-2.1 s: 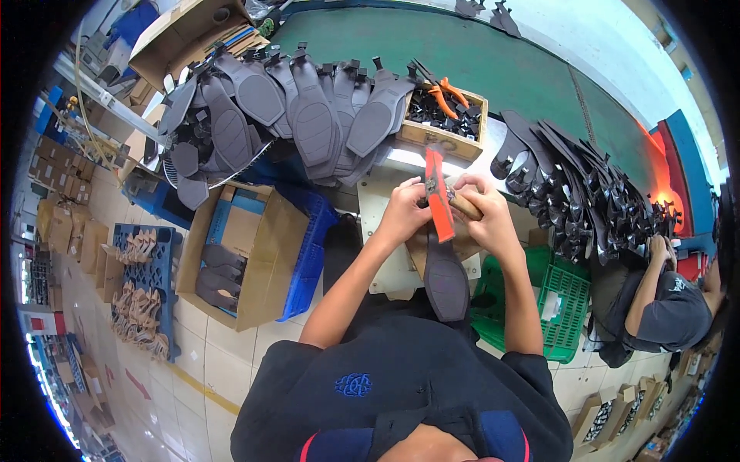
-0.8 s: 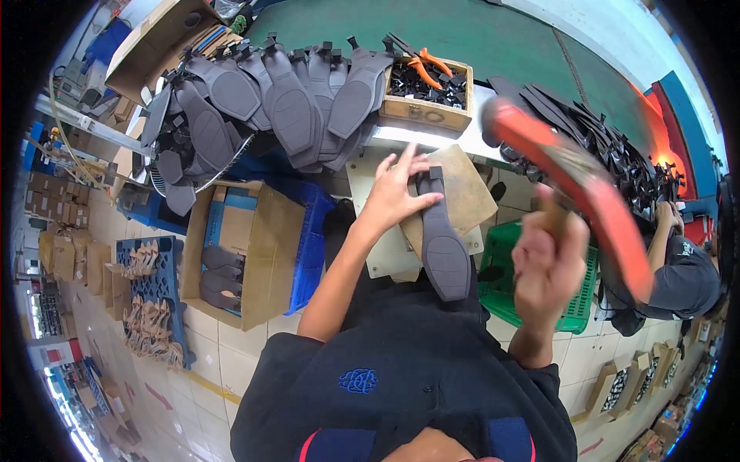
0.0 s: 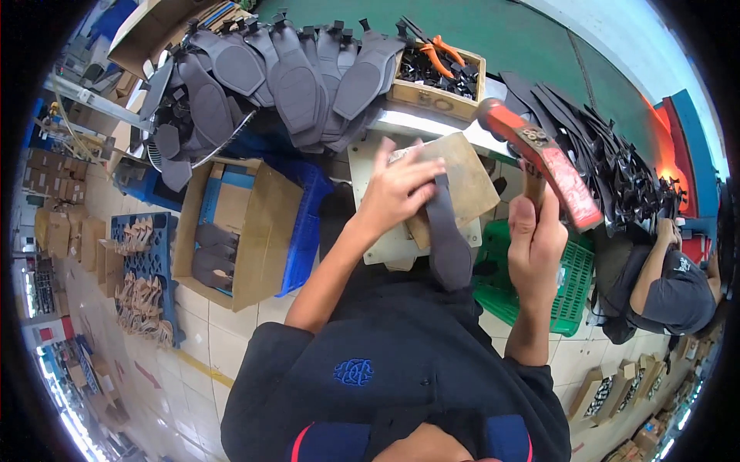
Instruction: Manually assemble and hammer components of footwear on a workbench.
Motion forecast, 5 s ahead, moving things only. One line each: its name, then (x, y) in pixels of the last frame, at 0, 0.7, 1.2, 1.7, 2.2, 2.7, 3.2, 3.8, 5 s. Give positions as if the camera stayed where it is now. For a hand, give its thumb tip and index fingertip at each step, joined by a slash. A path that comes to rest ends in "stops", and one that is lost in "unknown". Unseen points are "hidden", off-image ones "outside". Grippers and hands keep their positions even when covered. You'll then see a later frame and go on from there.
red-headed hammer with wooden handle: (535, 176) (451, 185) (451, 185) (451, 185) (451, 185) (451, 185) (457, 192) (565, 282) (545, 269)
orange-handled pliers: (431, 49) (431, 49) (431, 49) (431, 49) (431, 49) (431, 49) (431, 49) (444, 54) (474, 54)
dark gray heeled shoe sole: (447, 240) (460, 343) (469, 250) (167, 168) (172, 147) (167, 153) stops
dark gray heeled shoe sole: hidden hidden hidden hidden (577, 151) (576, 87) (407, 212) (444, 174) (444, 174)
small black heel tip: (459, 207) (483, 277) hidden hidden hidden hidden hidden hidden hidden
left hand: (434, 190)/(437, 168) (475, 304)/(482, 295) (445, 273)/(452, 242) (161, 151)/(154, 149) (145, 142)/(133, 138) (478, 138)/(479, 77) (409, 167)/(411, 147) (410, 64)/(437, 41) (462, 52)/(468, 42)
right hand: (515, 198)/(521, 167) (511, 275)/(463, 279) (507, 179)/(488, 161) (504, 168)/(499, 156) (582, 158)/(592, 162) (587, 80)/(579, 81) (472, 220)/(495, 191) (544, 270)/(536, 281) (529, 262)/(521, 271)

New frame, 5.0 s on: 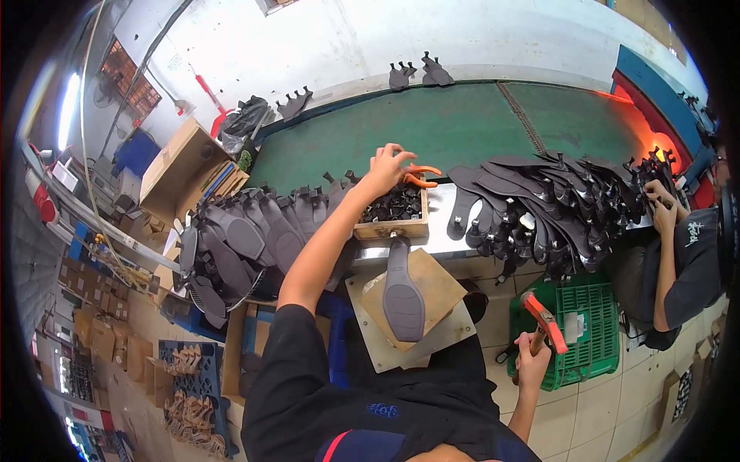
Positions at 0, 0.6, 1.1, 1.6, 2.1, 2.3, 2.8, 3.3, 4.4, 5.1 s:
red-headed hammer with wooden handle: (540, 333) (530, 313) (474, 257) (465, 272) (477, 268) (455, 236) (438, 231) (418, 266) (430, 264) (438, 279)
dark gray heeled shoe sole: (401, 293) (401, 293) (401, 293) (401, 293) (401, 293) (404, 293) (428, 318) (437, 327) stops
small black heel tip: hidden hidden (407, 276) (409, 300) (420, 277) (418, 269) (413, 253) hidden hidden (415, 272)
left hand: (409, 173)/(412, 161) (384, 190)/(385, 182) (389, 275)/(400, 268) (397, 311)/(407, 307) (402, 282)/(405, 273) (400, 247)/(389, 233) (412, 266)/(407, 254) (414, 280)/(409, 267) stops
right hand: (524, 333)/(521, 343) (507, 316)/(501, 319) (426, 278)/(423, 266) (416, 304)/(417, 292) (426, 289)/(427, 278) (427, 259)/(427, 250) (423, 258)/(423, 248) (425, 275)/(419, 264) (427, 273)/(423, 265) (443, 301)/(446, 282)

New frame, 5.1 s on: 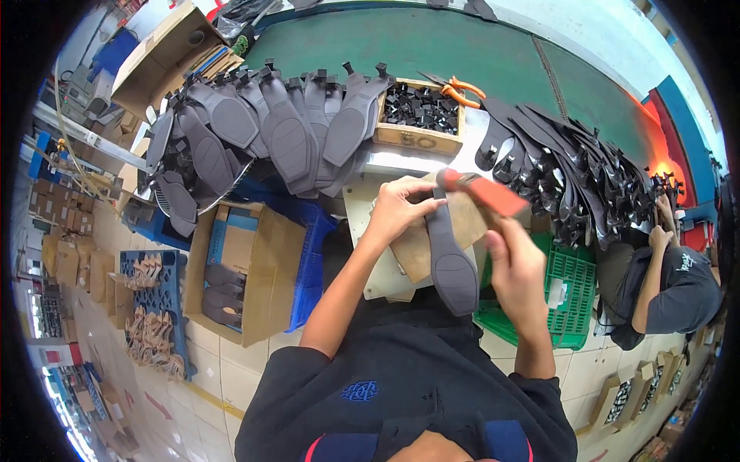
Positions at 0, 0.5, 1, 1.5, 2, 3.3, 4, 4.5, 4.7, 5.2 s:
red-headed hammer with wooden handle: (486, 208) (561, 216) (456, 206) (453, 225) (453, 225) (453, 225) (453, 225) (464, 238) (468, 243) (577, 325)
dark gray heeled shoe sole: (451, 261) (450, 260) (439, 330) (428, 356) (437, 368) hidden hidden hidden hidden hidden
dark gray heeled shoe sole: hidden hidden hidden hidden hidden hidden (653, 166) (434, 225) (419, 264) (432, 243)
small black heel tip: (439, 193) (442, 192) (456, 269) (464, 299) (471, 322) hidden hidden hidden hidden hidden
left hand: (439, 203)/(435, 187) (440, 218)/(423, 161) (448, 289)/(454, 279) (462, 316)/(472, 337) (465, 338)/(473, 360) (502, 244)/(500, 203) (500, 232)/(499, 178) (451, 261)/(437, 196) (438, 237)/(453, 202) (417, 137)/(416, 120)
right hand: (491, 235)/(496, 214) (513, 232)/(522, 199) (466, 224)/(463, 200) (493, 293)/(451, 300) (497, 311)/(456, 328) (616, 239)/(621, 237) (688, 154)/(678, 152) (456, 218)/(475, 178) (477, 254)/(493, 232) (557, 311)/(548, 319)

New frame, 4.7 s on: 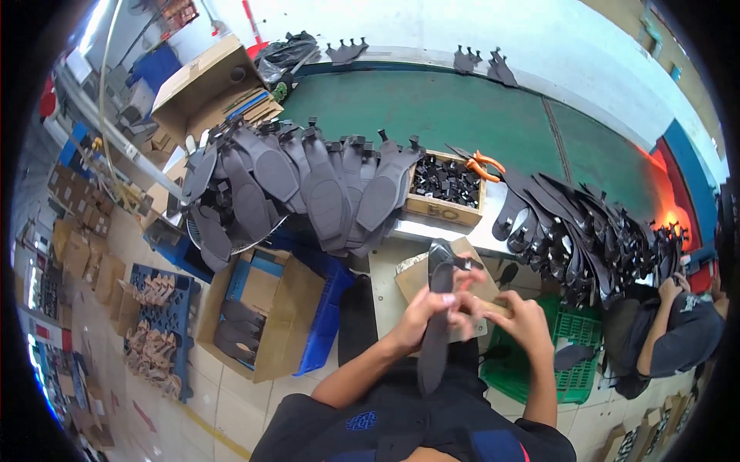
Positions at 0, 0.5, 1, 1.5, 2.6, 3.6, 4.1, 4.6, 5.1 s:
red-headed hammer with wooden handle: (480, 306) (578, 377) (569, 327) (562, 311) (520, 228) (515, 246) (551, 296) (482, 276) (455, 282)
dark gray heeled shoe sole: (436, 323) (448, 305) (448, 305) (448, 305) (449, 310) (455, 323) (456, 322) (460, 321) (457, 395)
small black heel tip: hidden hidden hidden hidden (472, 243) (458, 256) (458, 257) (464, 293) (472, 346)
left hand: (456, 302)/(470, 270) (440, 207)/(440, 192) (451, 191)/(441, 185) (445, 178)/(441, 165) (463, 253)/(461, 232) (460, 267)/(456, 251) (455, 280)/(448, 234) (452, 281)/(440, 228) (463, 364)/(469, 358)
right hand: (488, 316)/(503, 295) (560, 366)/(551, 374) (543, 328)/(537, 336) (536, 313)/(526, 317) (489, 254)/(489, 242) (505, 281)/(500, 266) (516, 315)/(521, 287) (489, 302)/(494, 281) (473, 299)/(475, 273)

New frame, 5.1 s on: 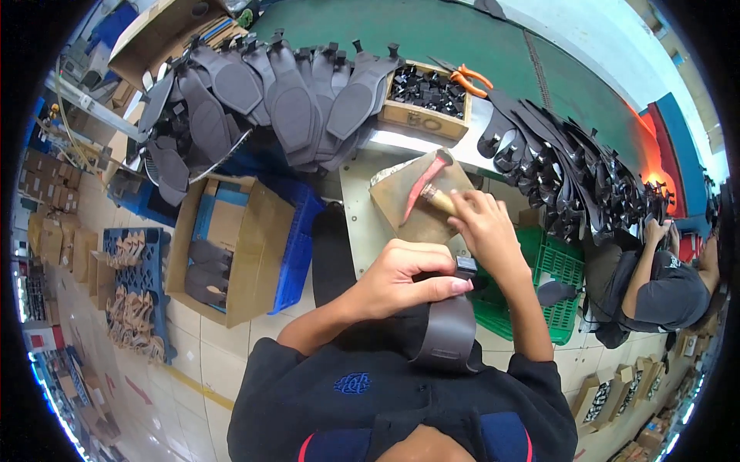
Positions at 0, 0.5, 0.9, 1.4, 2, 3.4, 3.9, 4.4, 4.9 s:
red-headed hammer with wooden handle: (437, 198) (437, 209) (437, 209) (437, 209) (437, 209) (547, 268) (541, 256) (566, 208) (460, 154)
dark gray heeled shoe sole: (449, 326) (436, 356) (459, 307) (325, 97) (334, 91) stops
dark gray heeled shoe sole: hidden hidden hidden hidden (582, 142) (422, 230) (422, 230) (422, 230) (409, 227)
small black heel tip: (465, 266) (480, 314) hidden hidden hidden hidden hidden hidden hidden
small black heel tip: hidden hidden hidden hidden hidden hidden hidden (499, 192) (425, 158)
left hand: (457, 287)/(462, 280) (464, 332)/(474, 329) (467, 280)/(484, 287) (315, 79)/(294, 59) (401, 136)/(393, 98) (417, 101)/(419, 93) (422, 90)/(422, 83) (489, 200)/(493, 184) (423, 168)/(412, 150)
right hand: (458, 217)/(460, 188) (482, 330)/(473, 300) (496, 275)/(498, 252) (573, 208)/(569, 210) (584, 129)/(585, 139) (528, 262)/(520, 275) (521, 244)/(514, 250) (508, 200)/(508, 179) (443, 174)/(445, 159)

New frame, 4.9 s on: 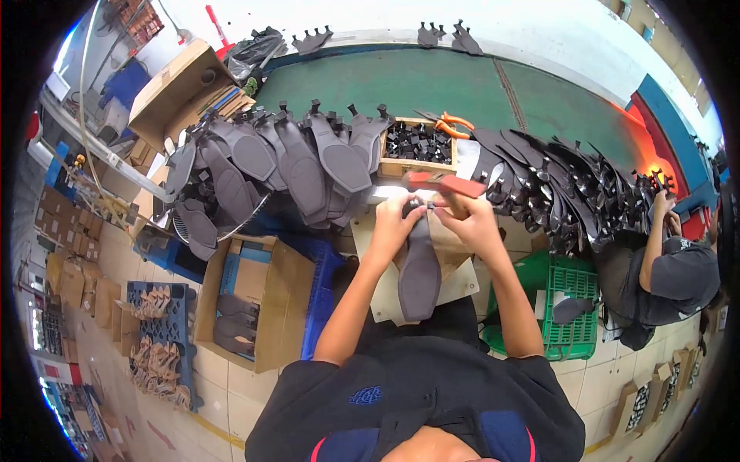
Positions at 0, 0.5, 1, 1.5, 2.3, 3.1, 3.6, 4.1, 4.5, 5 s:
red-headed hammer with wooden handle: (450, 196) (433, 206) (435, 199) (442, 212) (515, 218) (437, 245) stops
dark gray heeled shoe sole: (419, 268) (425, 283) (427, 282) (425, 283) (427, 283) (430, 357) (432, 361) (359, 170) (378, 147) (378, 147)
dark gray heeled shoe sole: hidden hidden hidden hidden hidden hidden hidden hidden (528, 152) (379, 242)
small black heel tip: (423, 204) (418, 218) (420, 215) (421, 217) (423, 219) (449, 309) (463, 318) hidden hidden hidden
left hand: (423, 214)/(412, 199) (425, 226)/(417, 213) (425, 224)/(422, 210) (426, 225)/(428, 214) (429, 246)/(407, 195) (446, 321)/(457, 325) (451, 331)/(464, 342) (347, 165)/(342, 152) (397, 173)/(389, 148) (414, 253)/(391, 188)
right hand: (439, 216)/(439, 202) (428, 220)/(425, 203) (431, 215)/(432, 201) (448, 233)/(447, 207) (479, 231)/(481, 201) (460, 318)/(442, 294) (472, 332)/(462, 314) (564, 215)/(565, 216) (536, 156)/(541, 162) (444, 246)/(458, 196)

